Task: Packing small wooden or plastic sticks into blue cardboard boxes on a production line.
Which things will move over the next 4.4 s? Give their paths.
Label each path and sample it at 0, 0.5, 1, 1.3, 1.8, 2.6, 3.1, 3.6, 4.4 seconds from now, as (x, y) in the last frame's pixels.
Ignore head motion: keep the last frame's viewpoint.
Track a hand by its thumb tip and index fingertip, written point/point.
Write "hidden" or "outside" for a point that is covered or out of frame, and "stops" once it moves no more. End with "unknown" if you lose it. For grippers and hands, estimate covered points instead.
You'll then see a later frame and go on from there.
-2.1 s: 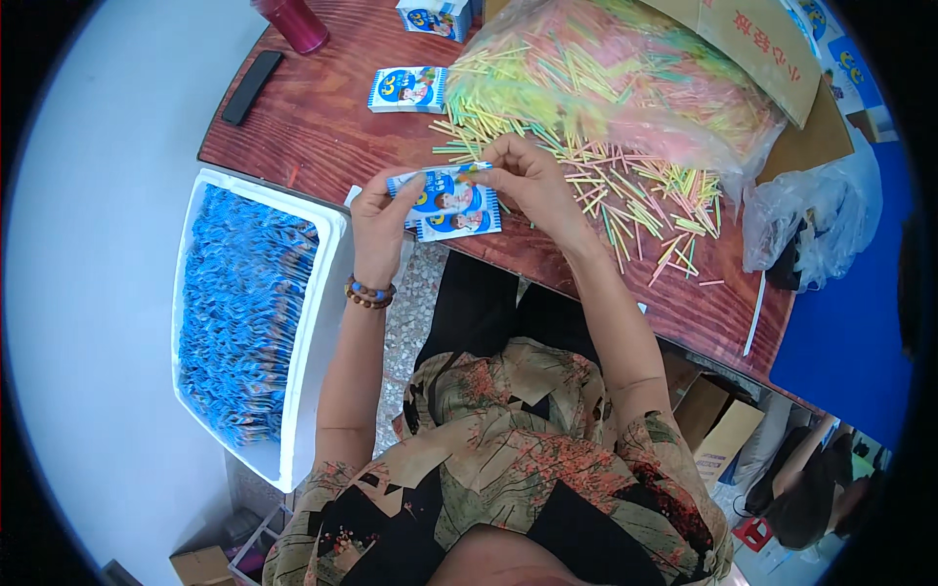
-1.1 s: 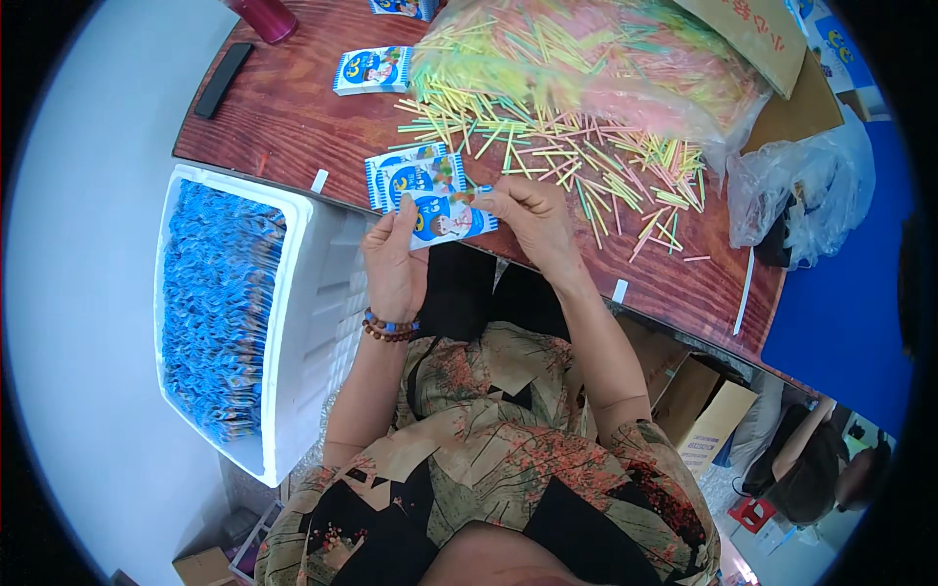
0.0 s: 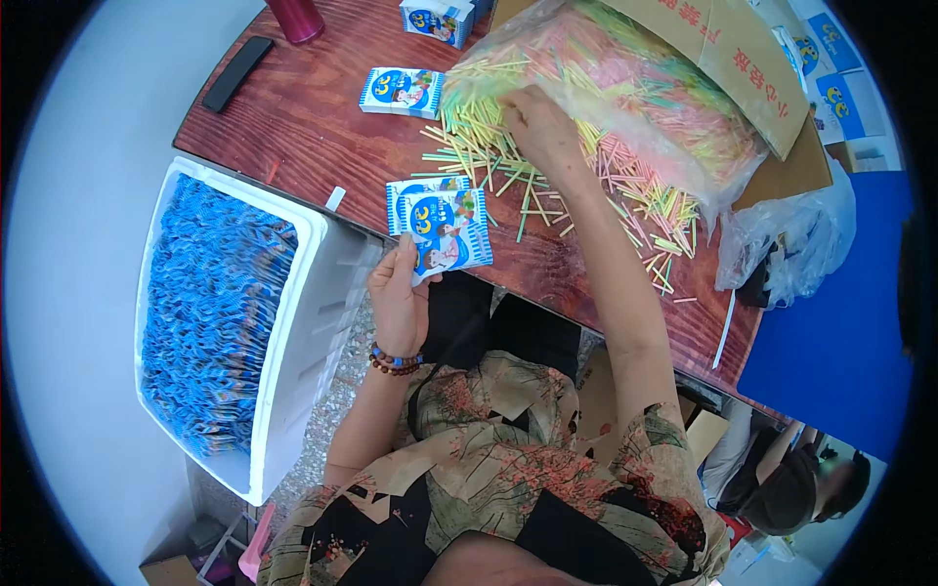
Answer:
blue and white candy packet: (444, 251) (453, 245) (435, 227) (439, 217) (424, 220) (477, 198) (493, 158) (505, 198) (505, 190)
bunch of colored sticks: hidden hidden (540, 128) (554, 140) (517, 194) (603, 145) (544, 189) (604, 187) (568, 180)
left hand: (404, 240)/(425, 241) (410, 237)/(430, 239) (395, 225)/(416, 227) (390, 223)/(411, 227) (380, 228)/(399, 230) (433, 203)/(454, 200) (462, 174)/(489, 163) (469, 187)/(490, 178) (467, 179)/(487, 166)
right hand: (504, 111)/(505, 104) (486, 118)/(492, 111) (533, 125)/(523, 127) (547, 128)/(536, 128) (532, 191)/(524, 181) (591, 136)/(576, 130) (543, 182)/(524, 173) (609, 169)/(582, 152) (574, 169)/(549, 140)

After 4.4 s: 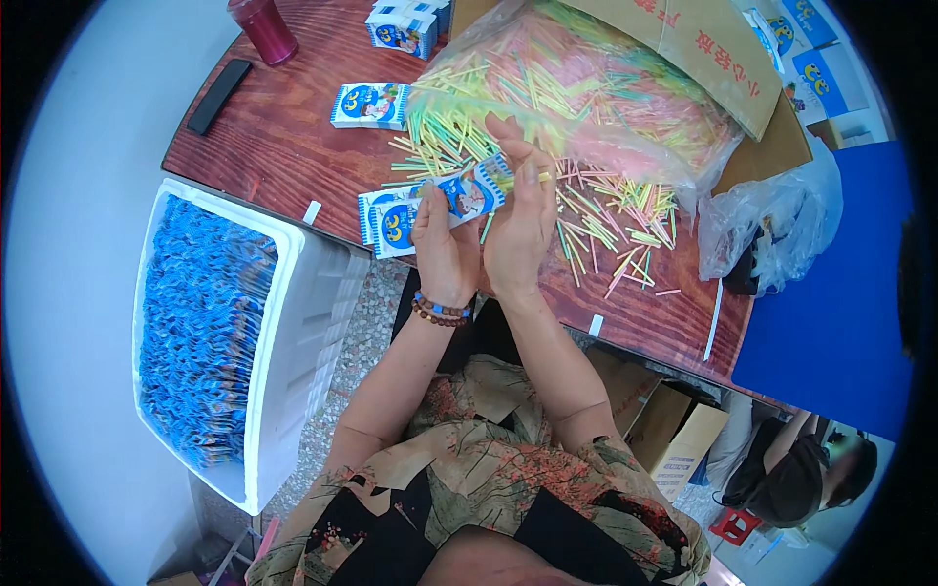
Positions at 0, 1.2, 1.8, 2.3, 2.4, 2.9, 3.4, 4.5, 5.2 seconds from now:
blue and white candy packet: (467, 193) (375, 165) (364, 131) stops
blue and white candy packet: (396, 227) (396, 227) (396, 227) (398, 221) (399, 221) (411, 221) (440, 246) (358, 249) (365, 252)
left hand: (432, 186)/(452, 171) (366, 171)/(363, 154) (344, 161)/(321, 145) (393, 216)/(374, 207) (392, 210)/(373, 201) (394, 220)/(396, 210) (405, 241)/(411, 231) (336, 250)/(355, 242) (347, 251)/(361, 240)
right hand: (528, 166)/(502, 140) (399, 150)/(408, 160) (375, 114)/(381, 119) (438, 200)/(447, 184) (438, 196)/(445, 182) (453, 210)/(451, 208) (465, 235)/(465, 235) (439, 167)/(453, 130) (475, 137)/(476, 130)

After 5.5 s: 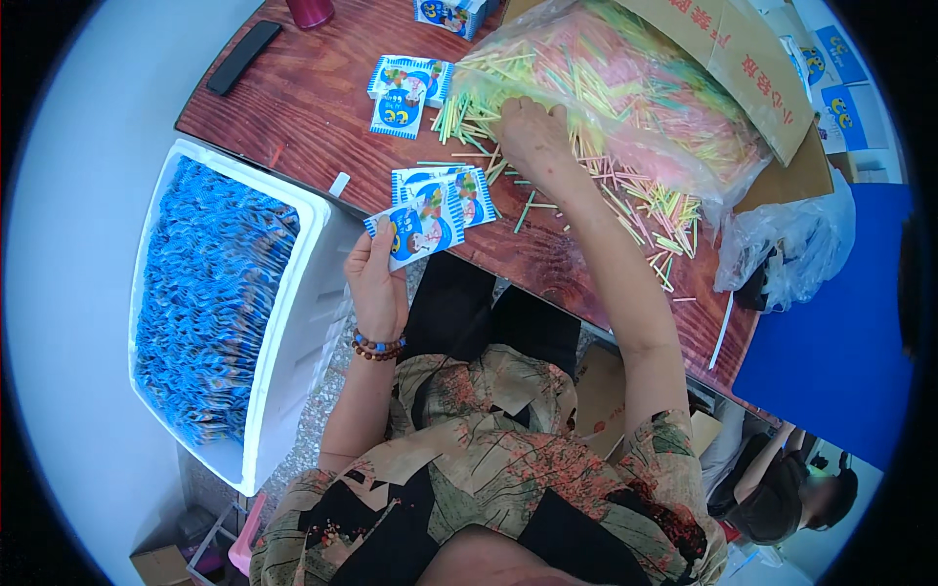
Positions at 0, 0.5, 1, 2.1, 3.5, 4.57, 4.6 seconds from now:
blue and white candy packet: (415, 230) (402, 232) (419, 217) (509, 162) (471, 131) (395, 115) (395, 115)
blue and white candy packet: (462, 198) (462, 198) (462, 198) (462, 198) (462, 198) (442, 200) (440, 200)
bunch of colored sticks: hidden hidden (552, 132) (631, 159) hidden hidden hidden
left hand: (380, 227)/(395, 217) (368, 229)/(384, 220) (385, 209)/(404, 204) (465, 156)/(491, 155) (431, 143)/(454, 120) (427, 192)/(406, 179) (426, 191)/(404, 180)
right hand: (496, 127)/(512, 118) (491, 130)/(500, 120) (546, 132)/(545, 139) (628, 150)/(611, 132) (508, 133)/(500, 125) (468, 157)/(470, 142) (469, 166)/(473, 149)

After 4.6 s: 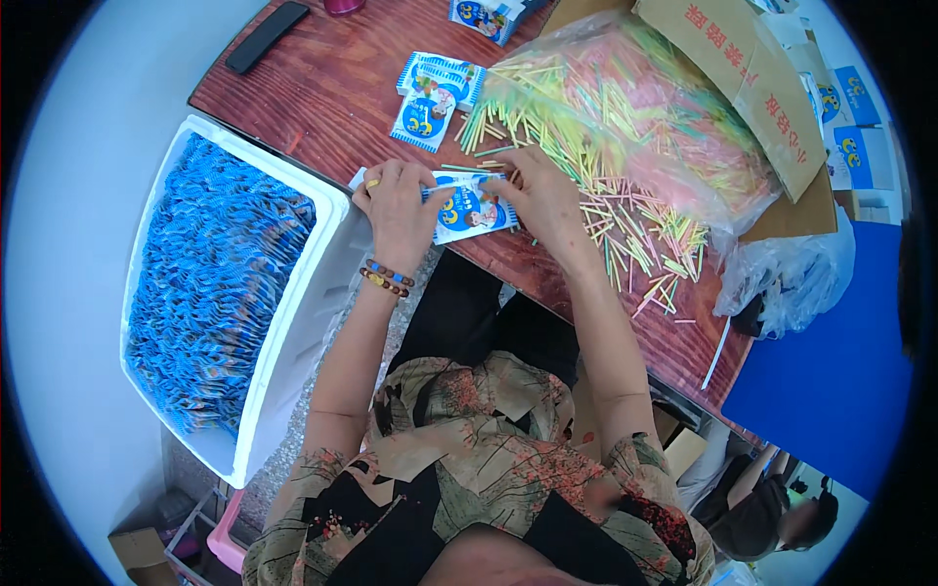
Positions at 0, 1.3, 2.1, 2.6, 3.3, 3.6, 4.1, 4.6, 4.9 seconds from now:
blue and white candy packet: (471, 207) (502, 243) (507, 239) (505, 236) (509, 244) (504, 244) (483, 234) (481, 230) (523, 202)
bunch of colored sticks: hidden hidden hidden hidden hidden hidden hidden (589, 121) (623, 153)
left hand: (450, 194)/(430, 181) (464, 223)/(469, 213) (469, 222)/(474, 214) (453, 217)/(467, 219) (455, 220)/(475, 214) (449, 222)/(469, 226) (428, 219)/(454, 220) (435, 211)/(459, 213) (474, 190)/(492, 193)
right hand: (497, 174)/(502, 157) (515, 226)/(513, 224) (513, 226)/(511, 225) (553, 218)/(540, 217) (502, 275)/(504, 248) (539, 253)/(530, 230) (558, 130)/(573, 117) (582, 130)/(584, 120) (628, 138)/(618, 133)

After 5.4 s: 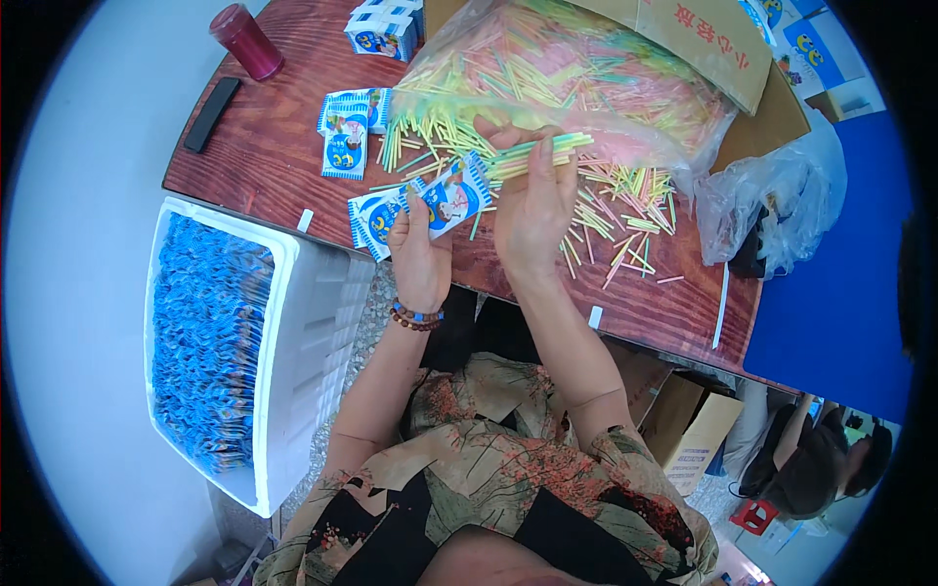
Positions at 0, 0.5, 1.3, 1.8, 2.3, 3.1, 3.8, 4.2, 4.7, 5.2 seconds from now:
blue and white candy packet: (450, 198) (451, 199) (428, 157) (400, 148) (347, 158) (338, 157) stops
blue and white candy packet: (378, 221) (378, 221) (378, 221) (378, 221) (378, 221) (393, 219) (376, 207) (408, 237) (422, 242) (425, 247)
bunch of colored sticks: (538, 154) (519, 172) hidden hidden hidden hidden hidden hidden hidden hidden
left hand: (410, 196)/(430, 189) (404, 205)/(418, 198) (392, 171)/(420, 141) (381, 166)/(392, 142) (329, 185)/(319, 171) (386, 216)/(365, 211) (369, 206)/(368, 198) (389, 227)/(393, 215) (376, 229)/(394, 222) (391, 231)/(407, 224)
right hand: (546, 142)/(530, 129) (517, 161)/(504, 145) (474, 100)/(434, 73) (421, 159)/(425, 143) (353, 157)/(359, 156) (465, 171)/(471, 163) (414, 181)/(412, 180) (436, 222)/(434, 218) (455, 221)/(455, 220) (443, 271)/(433, 245)

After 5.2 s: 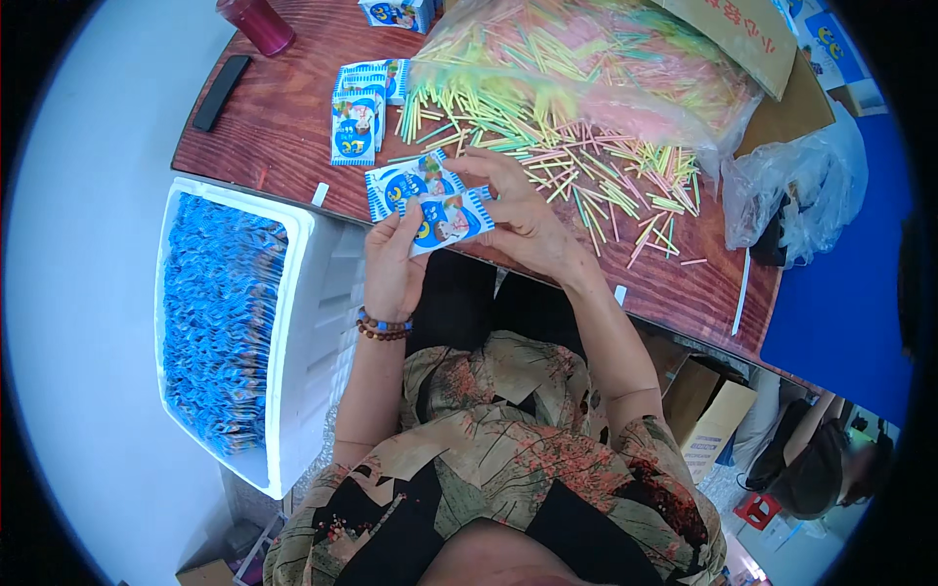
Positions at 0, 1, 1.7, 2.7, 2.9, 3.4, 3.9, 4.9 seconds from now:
blue and white candy packet: (447, 220) (424, 222) (426, 225) (554, 118) (496, 96) (468, 103) (488, 149) (482, 149)
bunch of colored sticks: hidden hidden (517, 100) (535, 176) (547, 130) (509, 159) (582, 120) (531, 127)
left hand: (410, 205)/(426, 198) (393, 211)/(410, 203) (396, 210)/(411, 204) (488, 90)/(508, 96) (447, 96)/(484, 93) (431, 123)/(464, 118) (442, 148)/(466, 141) (440, 144)/(468, 125)
right hand: (465, 246)/(454, 218) (506, 125)/(510, 103) (522, 111)/(521, 85) (510, 171)/(501, 173) (529, 126)/(514, 121) (503, 154)/(491, 142) (584, 108)/(565, 94) (537, 111)/(503, 82)

